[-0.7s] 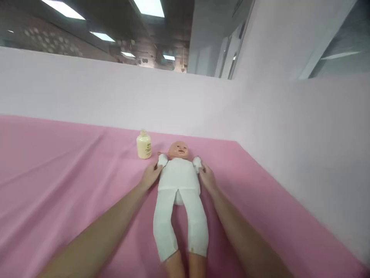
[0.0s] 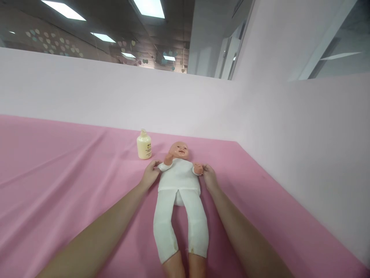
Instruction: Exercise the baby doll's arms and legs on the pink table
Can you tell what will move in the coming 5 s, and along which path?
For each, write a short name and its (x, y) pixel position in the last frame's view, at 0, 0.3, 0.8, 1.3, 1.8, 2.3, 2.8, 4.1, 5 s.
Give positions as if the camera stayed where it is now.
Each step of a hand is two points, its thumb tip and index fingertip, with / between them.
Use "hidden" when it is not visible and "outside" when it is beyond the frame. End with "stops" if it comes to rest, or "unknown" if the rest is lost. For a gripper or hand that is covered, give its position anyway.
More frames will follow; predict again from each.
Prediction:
left hand: (162, 167)/(163, 164) (162, 165)/(162, 158) (162, 166)/(162, 159) (163, 167)/(162, 158) (163, 167)/(162, 159) (163, 167)/(159, 156) (160, 170)/(161, 161) (162, 164)/(164, 163) (162, 166)/(163, 170)
right hand: (199, 170)/(200, 168) (200, 168)/(202, 159) (200, 168)/(198, 170) (200, 168)/(198, 163) (199, 169)/(200, 159) (199, 169)/(201, 159) (202, 171)/(202, 168) (201, 168)/(199, 162) (200, 169)/(198, 169)

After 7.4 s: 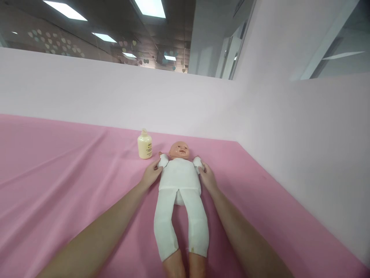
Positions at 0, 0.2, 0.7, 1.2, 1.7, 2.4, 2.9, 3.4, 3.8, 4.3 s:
left hand: (163, 167)/(162, 158) (162, 169)/(163, 158) (162, 167)/(162, 160) (162, 165)/(165, 161) (163, 166)/(164, 162) (163, 166)/(165, 162) (162, 169)/(162, 166) (162, 167)/(163, 165) (163, 165)/(162, 157) unknown
right hand: (199, 167)/(199, 160) (200, 168)/(201, 161) (201, 169)/(201, 165) (201, 168)/(198, 168) (200, 166)/(199, 169) (200, 168)/(199, 160) (202, 170)/(202, 167) (200, 169)/(200, 166) (200, 167)/(201, 159) (200, 169)/(199, 162)

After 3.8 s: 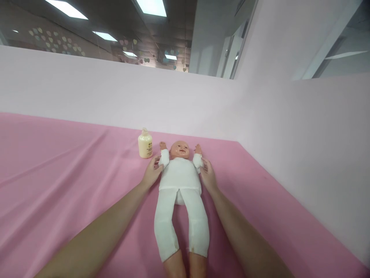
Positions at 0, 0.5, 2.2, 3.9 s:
right hand: (200, 167)/(201, 159) (200, 168)/(199, 161) (201, 169)/(203, 160) (218, 181)/(223, 175)

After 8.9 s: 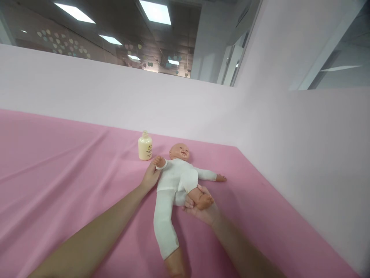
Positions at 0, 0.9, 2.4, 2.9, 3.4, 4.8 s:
left hand: (163, 166)/(163, 161) (163, 171)/(172, 166) (164, 172)/(173, 167) (164, 168)/(167, 161) (161, 164)/(160, 162) (160, 164)/(160, 160)
right hand: (197, 183)/(196, 199) (196, 182)/(197, 199) (194, 186)/(189, 196) unknown

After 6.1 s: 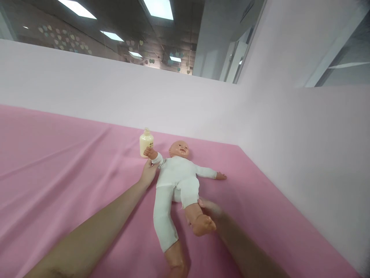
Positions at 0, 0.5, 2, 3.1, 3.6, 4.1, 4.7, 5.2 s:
left hand: (161, 160)/(159, 158) (164, 164)/(167, 159) (162, 169)/(171, 162) (158, 158)/(157, 155) (166, 169)/(171, 162) (163, 168)/(171, 162) (170, 171)/(173, 162) (165, 162)/(164, 156)

